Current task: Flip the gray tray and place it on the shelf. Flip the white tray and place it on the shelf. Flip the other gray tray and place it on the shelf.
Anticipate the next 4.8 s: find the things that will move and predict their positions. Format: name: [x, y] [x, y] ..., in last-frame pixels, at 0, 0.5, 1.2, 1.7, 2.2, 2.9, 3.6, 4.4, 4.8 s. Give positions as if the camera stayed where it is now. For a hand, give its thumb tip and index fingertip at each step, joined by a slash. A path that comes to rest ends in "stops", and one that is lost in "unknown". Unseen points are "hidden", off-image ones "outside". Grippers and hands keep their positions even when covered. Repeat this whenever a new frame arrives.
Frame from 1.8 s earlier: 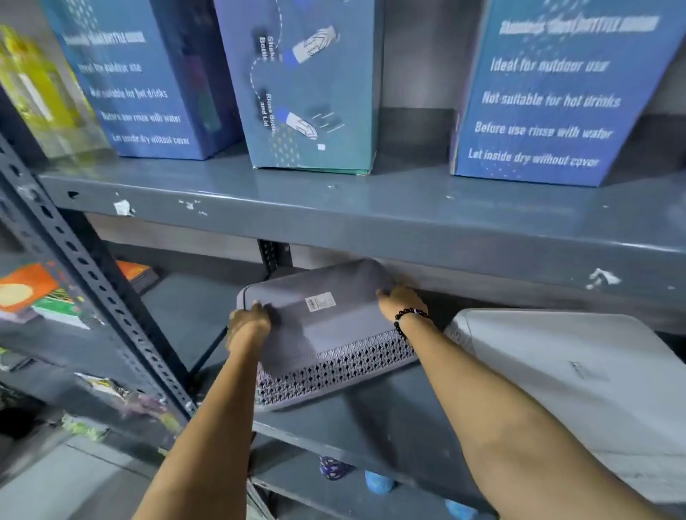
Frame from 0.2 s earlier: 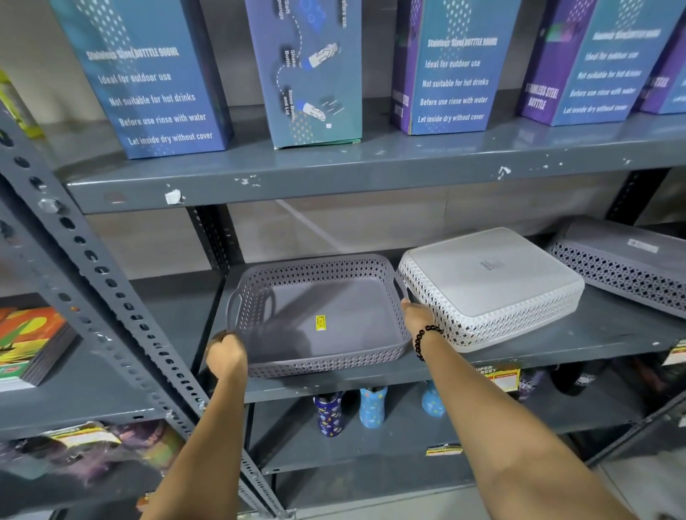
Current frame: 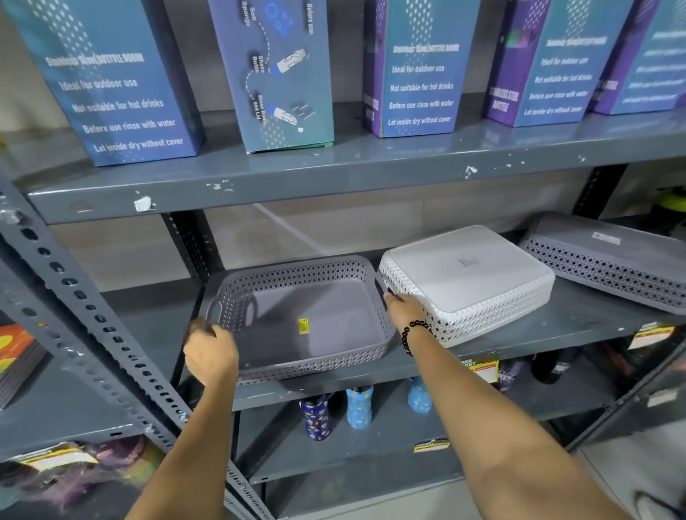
white perforated plastic tray: [467, 283] [467, 283] [466, 288] [470, 243] [474, 283] [465, 292] [454, 284] stops
gray perforated plastic tray: [609, 259] [609, 259] [609, 259] [609, 259] [609, 259] [609, 259] [609, 259] [602, 260] [609, 240]
left hand: [210, 332]/[205, 327] [362, 270]/[360, 275] [407, 269]/[397, 281] [408, 233]/[401, 244] [412, 284]/[399, 278] [413, 306]/[409, 298] [480, 258]/[470, 245] [563, 218]/[532, 228] [553, 197]/[527, 214]
right hand: [387, 293]/[382, 307] [480, 263]/[471, 267] [522, 250]/[525, 256] [566, 210]/[540, 227] [548, 256]/[547, 259] [542, 278]/[531, 271] [611, 260]/[596, 261] [668, 241]/outside outside

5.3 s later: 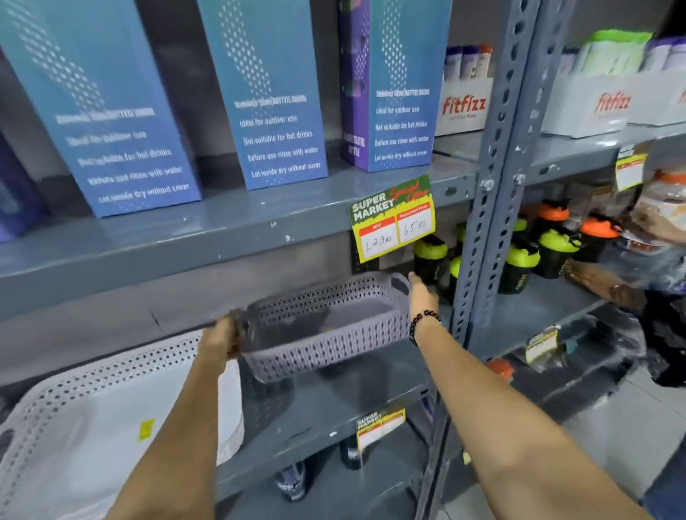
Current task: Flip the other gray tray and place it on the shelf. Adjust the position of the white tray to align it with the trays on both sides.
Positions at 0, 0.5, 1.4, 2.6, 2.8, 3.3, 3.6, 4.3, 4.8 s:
white perforated plastic tray: [118, 423] [118, 423] [118, 423] [136, 425] stops
gray perforated plastic tray: [326, 325] [338, 348] [332, 355] [319, 352] stops
left hand: [245, 316]/[250, 330] [241, 375]/[242, 380] [236, 369]/[222, 372] outside outside outside outside outside outside/[3, 414]
right hand: [415, 284]/[417, 297] [416, 322]/[416, 324] [392, 338]/[401, 313] [229, 364]/[237, 338] [227, 366]/[236, 338] [236, 375]/[234, 340] [221, 363]/[246, 333] [228, 360]/[232, 331] [238, 364]/[234, 333]

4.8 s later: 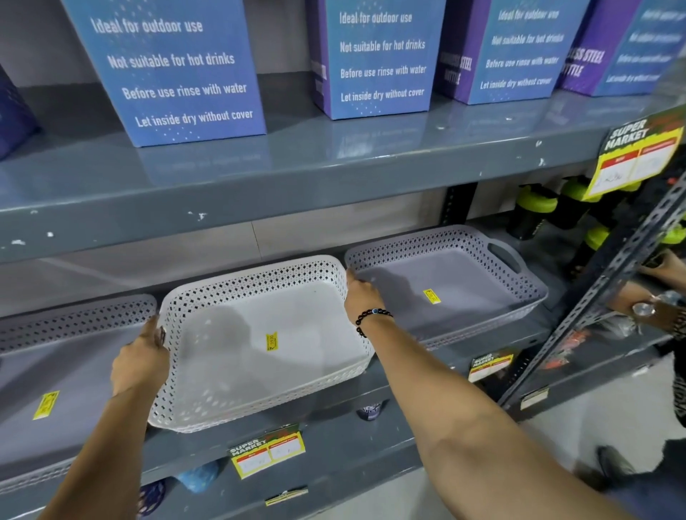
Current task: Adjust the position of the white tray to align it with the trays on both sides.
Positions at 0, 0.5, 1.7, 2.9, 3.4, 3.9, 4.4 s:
left hand: [152, 338]/[155, 313] [153, 346]/[156, 318] [149, 352]/[152, 323] [149, 350]/[154, 324] [149, 349]/[154, 323] [150, 343]/[151, 322] [149, 342]/[150, 320]

